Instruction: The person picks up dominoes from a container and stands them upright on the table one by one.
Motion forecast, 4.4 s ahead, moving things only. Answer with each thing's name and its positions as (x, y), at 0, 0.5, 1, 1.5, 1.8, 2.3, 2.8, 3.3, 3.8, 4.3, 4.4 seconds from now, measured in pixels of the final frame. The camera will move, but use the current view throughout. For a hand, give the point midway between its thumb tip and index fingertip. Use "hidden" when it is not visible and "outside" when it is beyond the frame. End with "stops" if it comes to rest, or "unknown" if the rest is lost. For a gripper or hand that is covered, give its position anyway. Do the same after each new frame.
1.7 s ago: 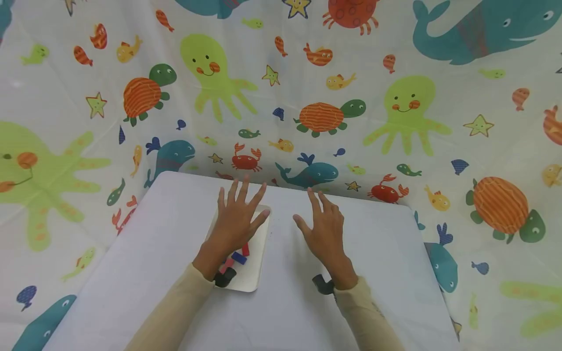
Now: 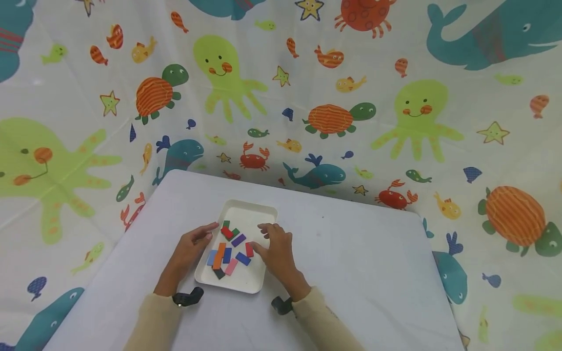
red domino: (249, 250) (249, 250) (248, 246) (246, 247) (245, 246) (253, 233) (269, 223) (285, 216) (292, 215) stops
right hand: (248, 236) (241, 242) (239, 245) (239, 245) (238, 245) (245, 234) (263, 223) (279, 216) (287, 215) stops

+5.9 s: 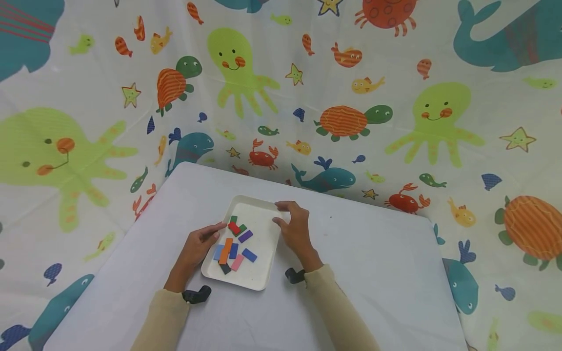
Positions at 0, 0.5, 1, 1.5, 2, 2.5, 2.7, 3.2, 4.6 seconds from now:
purple domino: (245, 236) (245, 236) (245, 236) (244, 238) (244, 242) (244, 241) (247, 237) (256, 227) (294, 212)
right hand: (269, 211) (249, 224) (240, 232) (237, 238) (235, 244) (235, 243) (237, 239) (247, 230) (290, 210)

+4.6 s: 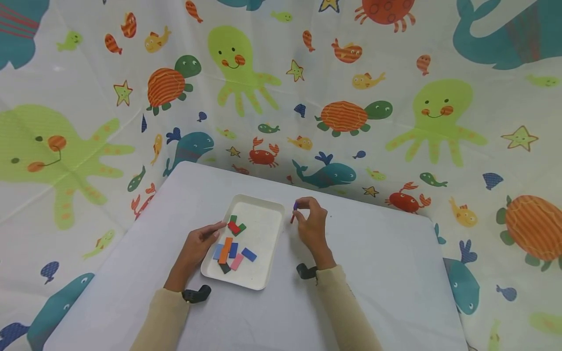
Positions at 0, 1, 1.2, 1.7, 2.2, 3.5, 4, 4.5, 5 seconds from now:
purple domino: (295, 208) (303, 215) (303, 216) stops
right hand: (290, 205) (298, 216) (298, 217) (298, 218) (298, 217) (285, 209) (273, 215) (260, 224) (250, 233)

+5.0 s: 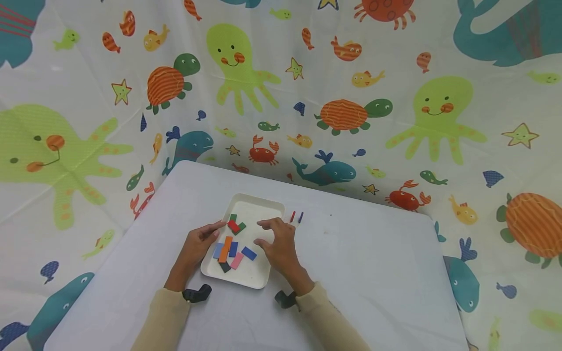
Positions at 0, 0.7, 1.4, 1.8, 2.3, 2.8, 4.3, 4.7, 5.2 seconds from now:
blue domino: (249, 253) (249, 253) (248, 251) (249, 251) (248, 249) (250, 244) (266, 227) (274, 226) (286, 223)
right hand: (250, 232) (240, 245) (237, 252) (238, 252) (239, 248) (242, 243) (260, 227) (268, 226) (281, 223)

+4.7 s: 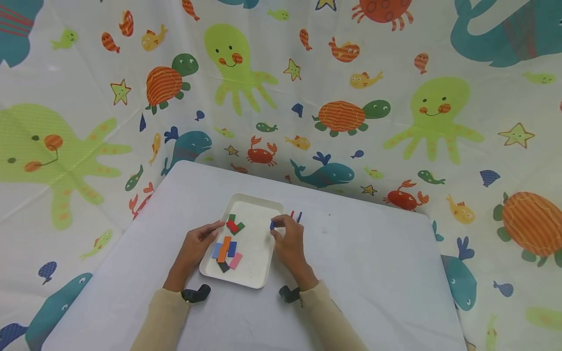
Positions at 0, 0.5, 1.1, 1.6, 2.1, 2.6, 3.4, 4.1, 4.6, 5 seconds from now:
blue domino: (272, 226) (284, 223) (288, 227) stops
right hand: (267, 226) (280, 223) (285, 226) (284, 228) (284, 224) (278, 216) (249, 214) (230, 219) (224, 225) (222, 227)

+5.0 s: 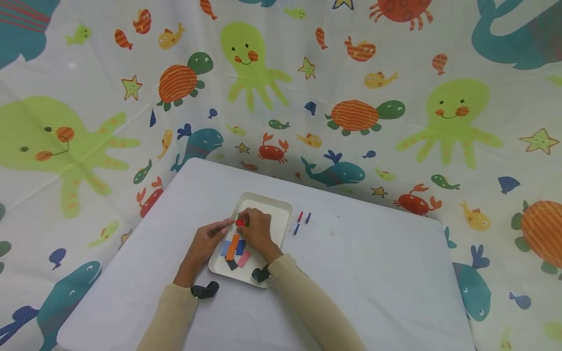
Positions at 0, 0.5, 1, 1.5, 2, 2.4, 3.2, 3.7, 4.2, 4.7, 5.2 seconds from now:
red domino: (240, 223) (240, 222) (246, 218) (253, 209) (263, 206) (272, 207) (290, 212) (300, 217) (303, 222) (304, 226) (305, 227)
right hand: (232, 221) (233, 221) (238, 214) (244, 208) (255, 205) (264, 206) (284, 209) (295, 215) (299, 220) (300, 226) (300, 229)

